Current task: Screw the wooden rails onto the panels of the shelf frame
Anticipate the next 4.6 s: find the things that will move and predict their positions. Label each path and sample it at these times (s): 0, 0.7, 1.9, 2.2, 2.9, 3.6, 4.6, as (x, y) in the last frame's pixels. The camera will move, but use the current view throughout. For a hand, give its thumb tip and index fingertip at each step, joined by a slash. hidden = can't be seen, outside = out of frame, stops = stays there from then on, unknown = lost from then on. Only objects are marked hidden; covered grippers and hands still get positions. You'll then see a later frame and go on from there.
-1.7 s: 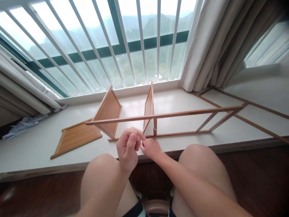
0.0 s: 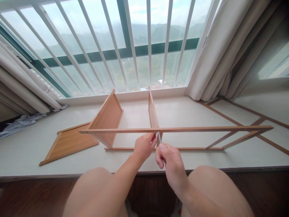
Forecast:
left hand: (155, 138)/(154, 141) (159, 143)/(152, 126) (161, 142)/(156, 126) (161, 142)/(156, 126) (161, 142)/(156, 125) (161, 142)/(156, 126) (160, 142)/(157, 127)
right hand: (161, 145)/(163, 164) (161, 145)/(163, 160) (164, 146)/(161, 161) (164, 146)/(161, 161) (164, 146)/(157, 160) (161, 146)/(155, 161) (164, 143)/(165, 155)

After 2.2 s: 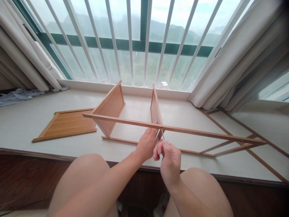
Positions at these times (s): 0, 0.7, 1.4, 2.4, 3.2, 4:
left hand: (160, 139)/(158, 123) (160, 139)/(158, 122) (160, 139)/(158, 123) (160, 139)/(159, 124) (157, 138)/(159, 125) (159, 138)/(161, 128)
right hand: (166, 142)/(160, 156) (165, 142)/(156, 154) (163, 141)/(155, 154) (165, 139)/(165, 151) (165, 140)/(165, 148) (163, 138)/(161, 141)

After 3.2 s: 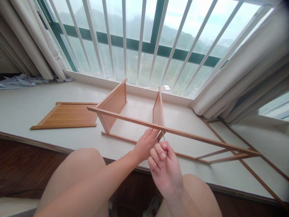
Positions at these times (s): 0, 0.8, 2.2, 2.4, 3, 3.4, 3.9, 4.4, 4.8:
right hand: (165, 143)/(165, 151) (164, 141)/(163, 144) (162, 141)/(160, 139) (162, 141)/(161, 140) (164, 139)/(163, 151) (165, 138)/(161, 152) (165, 139)/(160, 153) (164, 140)/(163, 156) (163, 140)/(161, 158)

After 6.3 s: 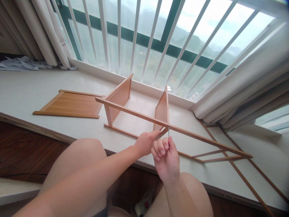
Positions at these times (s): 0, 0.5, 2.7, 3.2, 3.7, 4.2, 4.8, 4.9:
right hand: (171, 137)/(167, 150) (171, 137)/(166, 149) (170, 135)/(167, 146) (170, 135)/(165, 150) (169, 137)/(166, 152) (170, 139)/(164, 153) (169, 142)/(164, 156) (167, 144)/(161, 158)

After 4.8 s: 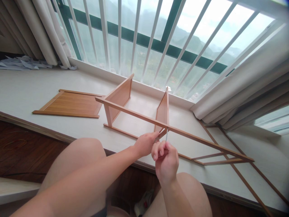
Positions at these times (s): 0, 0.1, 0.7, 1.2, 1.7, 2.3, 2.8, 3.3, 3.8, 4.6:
right hand: (168, 143)/(163, 156) (167, 144)/(160, 158) (167, 140)/(164, 153) (166, 140)/(164, 153) (168, 140)/(167, 152) (171, 138)/(166, 151) (168, 138)/(163, 152) (165, 140)/(162, 153) (167, 140)/(163, 154) (169, 140)/(165, 153)

